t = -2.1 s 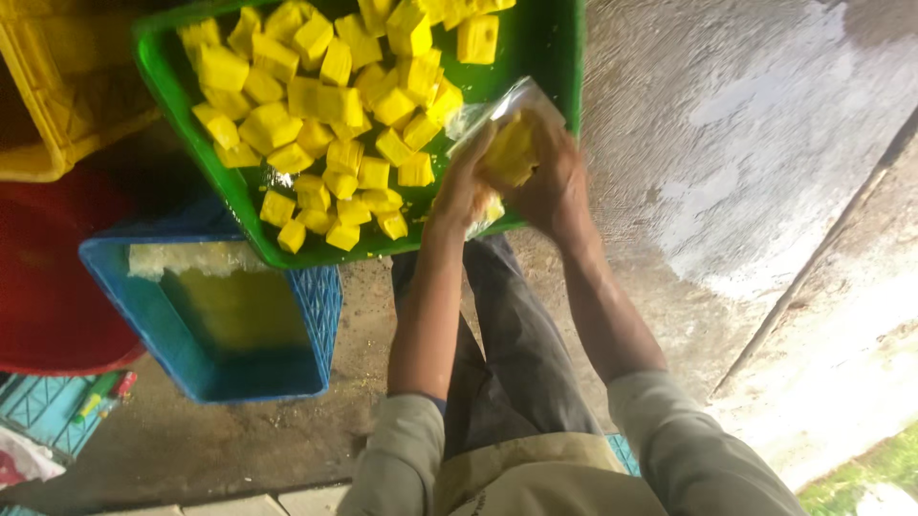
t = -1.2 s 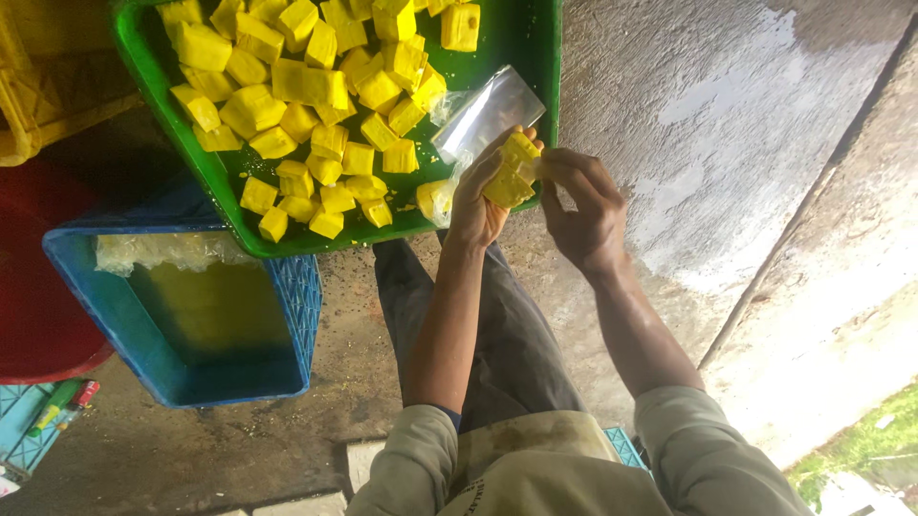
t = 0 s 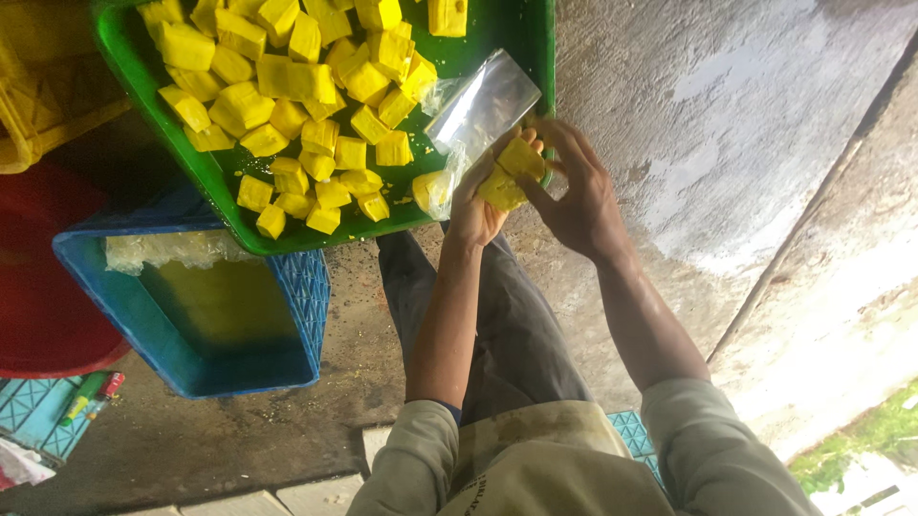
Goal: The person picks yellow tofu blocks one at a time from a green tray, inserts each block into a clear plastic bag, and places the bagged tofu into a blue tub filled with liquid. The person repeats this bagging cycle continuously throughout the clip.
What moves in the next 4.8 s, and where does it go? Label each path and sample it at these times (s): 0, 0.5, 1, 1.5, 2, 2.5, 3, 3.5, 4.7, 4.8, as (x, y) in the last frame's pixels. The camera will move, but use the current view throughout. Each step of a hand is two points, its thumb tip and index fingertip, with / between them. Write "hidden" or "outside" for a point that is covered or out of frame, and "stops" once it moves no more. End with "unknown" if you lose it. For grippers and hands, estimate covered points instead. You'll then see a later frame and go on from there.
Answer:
pair of yellow tofu blocks: (512, 173) (518, 178) (545, 181) (541, 175) (550, 172) (552, 170) (539, 171) (522, 228) (466, 234) (445, 200)
left hand: (486, 152)/(517, 129) (498, 163)/(512, 136) (526, 161)/(543, 138) (526, 156)/(538, 132) (529, 155)/(547, 135) (538, 155)/(552, 134) (509, 150)/(542, 134) (463, 203)/(431, 181) (427, 194)/(431, 188) (422, 188)/(430, 180)
right hand: (520, 180)/(540, 121) (548, 191)/(555, 169) (555, 194)/(577, 171) (570, 179)/(579, 165) (570, 185)/(571, 166) (571, 184)/(574, 169) (512, 226)/(549, 139) (520, 245)/(514, 216) (467, 237)/(454, 213) (437, 208)/(432, 184)

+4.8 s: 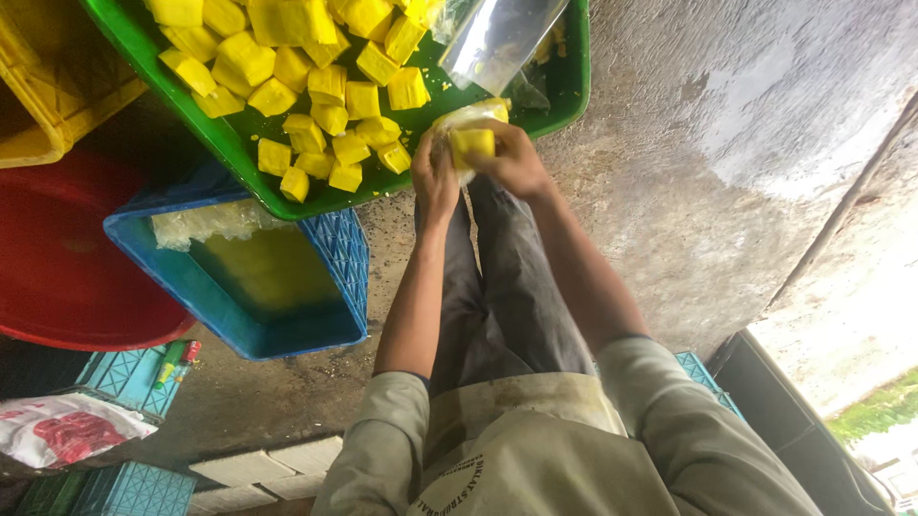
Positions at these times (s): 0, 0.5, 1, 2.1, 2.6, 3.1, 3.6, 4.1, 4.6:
clear plastic bag: (472, 129) (475, 131) (465, 130) (495, 123) (495, 119) (477, 117) (504, 115) (512, 110) (514, 114)
yellow tofu block: hidden hidden hidden hidden hidden hidden (506, 16) (507, 117) hidden
left hand: (446, 136)/(454, 127) (466, 156)/(458, 131) (479, 144)/(474, 114) (477, 114)/(483, 98) (498, 126)/(497, 98) (509, 118)/(493, 97) (497, 116)/(491, 93) (496, 93)/(493, 91) (508, 122)/(506, 87)
right hand: (463, 156)/(456, 130) (482, 163)/(478, 145) (483, 124)/(478, 123) (489, 136)/(497, 107) (501, 134)/(497, 129) unknown

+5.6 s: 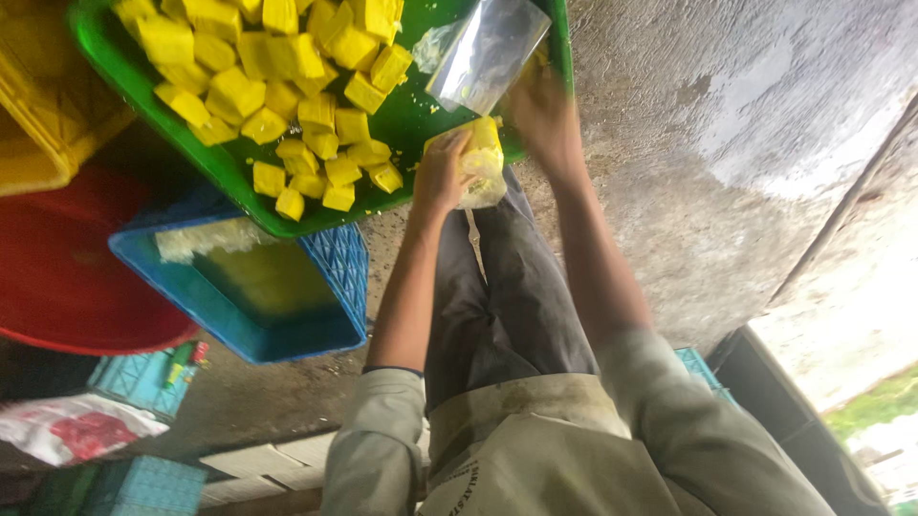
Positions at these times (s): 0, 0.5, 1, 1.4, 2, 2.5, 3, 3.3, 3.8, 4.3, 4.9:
clear plastic bag: (472, 158) (466, 165) (469, 170) (458, 160) (465, 160) (464, 162) (471, 152) (468, 149) (377, 205) (230, 273) (261, 265)
pair of yellow tofu blocks: hidden hidden (494, 93) (457, 180) hidden hidden hidden hidden hidden hidden hidden
yellow tofu block: hidden hidden hidden hidden hidden (492, 56) (478, 168) hidden hidden hidden hidden
left hand: (481, 173)/(468, 127) (436, 179)/(415, 162) (442, 196)/(435, 177) (435, 180)/(434, 169) (468, 175)/(448, 147) (459, 166)/(447, 147) (468, 161)/(468, 137) (482, 160)/(472, 130) (390, 243)/(371, 201) (282, 327)/(223, 294) (187, 237)/(217, 213)

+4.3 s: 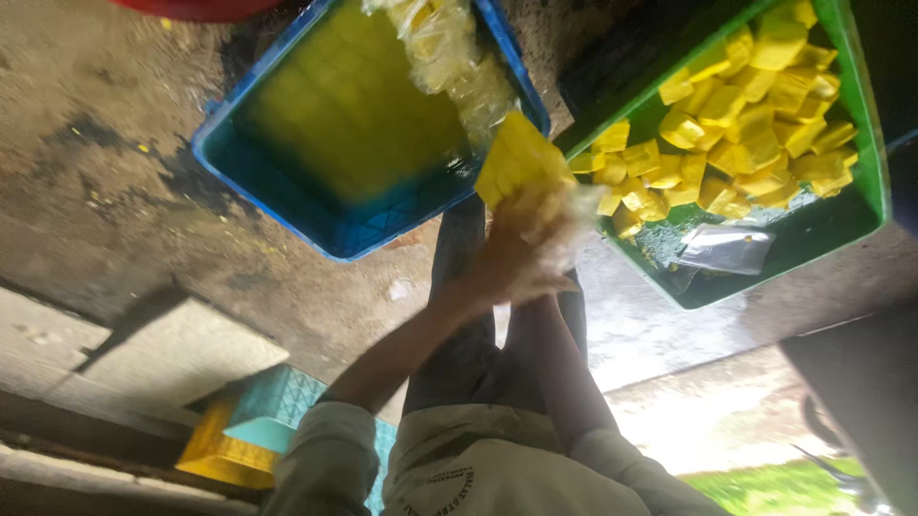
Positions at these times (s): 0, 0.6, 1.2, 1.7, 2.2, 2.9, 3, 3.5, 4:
clear plastic bag: (534, 183) (460, 158) (463, 169) (465, 183) stops
clear plastic bag: hidden hidden hidden (734, 267) (733, 316) (732, 287) (743, 298) (721, 302) (708, 322)
left hand: (563, 291)/(564, 218) (417, 31)/(423, 36) (488, 147)/(475, 128) (528, 217)/(507, 192) (769, 310)/(748, 294) (721, 275)/(715, 269) (719, 312)/(724, 308) (707, 343)/(707, 333) (699, 332)/(709, 316)
right hand: (529, 208)/(535, 183) (463, 168)/(470, 149) (509, 243)/(510, 231) (741, 237)/(754, 249) (730, 322)/(741, 329) (722, 346)/(772, 320) (773, 343)/(839, 331) (719, 346)/(725, 345) (731, 312)/(729, 303)

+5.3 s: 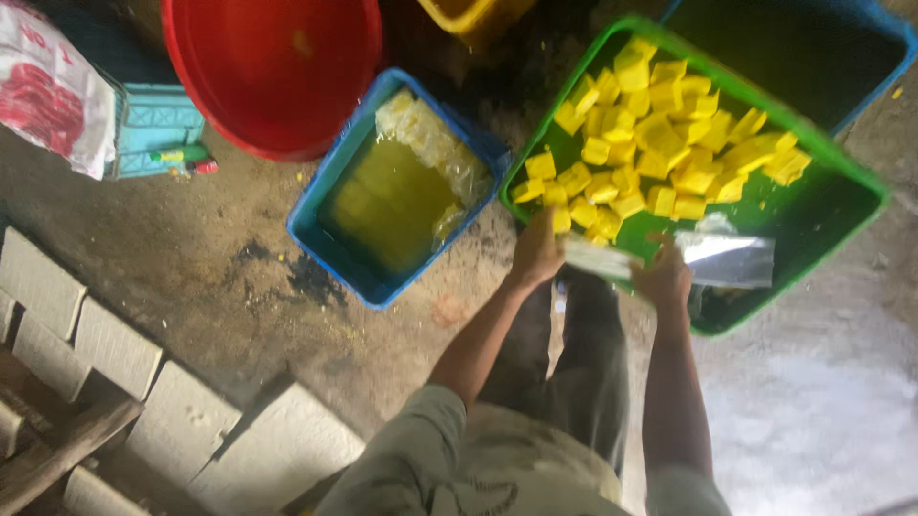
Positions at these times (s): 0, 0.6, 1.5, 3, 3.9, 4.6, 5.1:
clear plastic bag: (600, 258) (565, 263) (530, 260) (543, 275) (625, 277) (621, 273) (616, 272)
yellow tofu block: hidden hidden (632, 250) (628, 261) (688, 313) (620, 265) hidden
yellow tofu block: (688, 208) (688, 208) (688, 208) (688, 208) (688, 208) (688, 208) (684, 264)
left hand: (568, 232)/(570, 218) (556, 258)/(553, 244) (512, 256)/(506, 239) (523, 270)/(517, 254) (609, 271)/(613, 250) (613, 284)/(609, 263) (614, 272)/(616, 254)
right hand: (632, 265)/(653, 237) (606, 275)/(610, 270) (636, 248)/(652, 248) (616, 261)/(651, 244) (694, 317)/(683, 297) (634, 280)/(635, 266) (685, 260)/(694, 243)

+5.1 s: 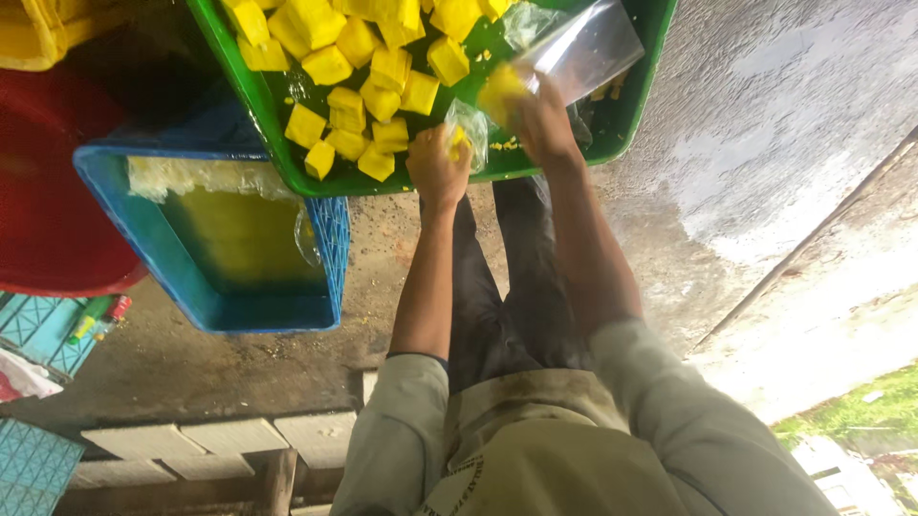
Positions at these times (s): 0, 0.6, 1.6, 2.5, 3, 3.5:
clear plastic bag: (465, 136) (474, 141) (476, 135) (503, 147) (503, 152) (478, 147)
yellow tofu block: (502, 92) (473, 149) hidden hidden hidden hidden
yellow tofu block: (448, 60) (448, 60) (484, 152) hidden hidden hidden
left hand: (463, 137)/(450, 118) (479, 143)/(472, 121) (496, 115)/(491, 89) (509, 154)/(511, 120) (505, 157)/(505, 123) (495, 151)/(490, 121)
right hand: (502, 85)/(503, 48) (489, 132)/(475, 109) (487, 140)/(483, 127) (518, 24)/outside outside outside

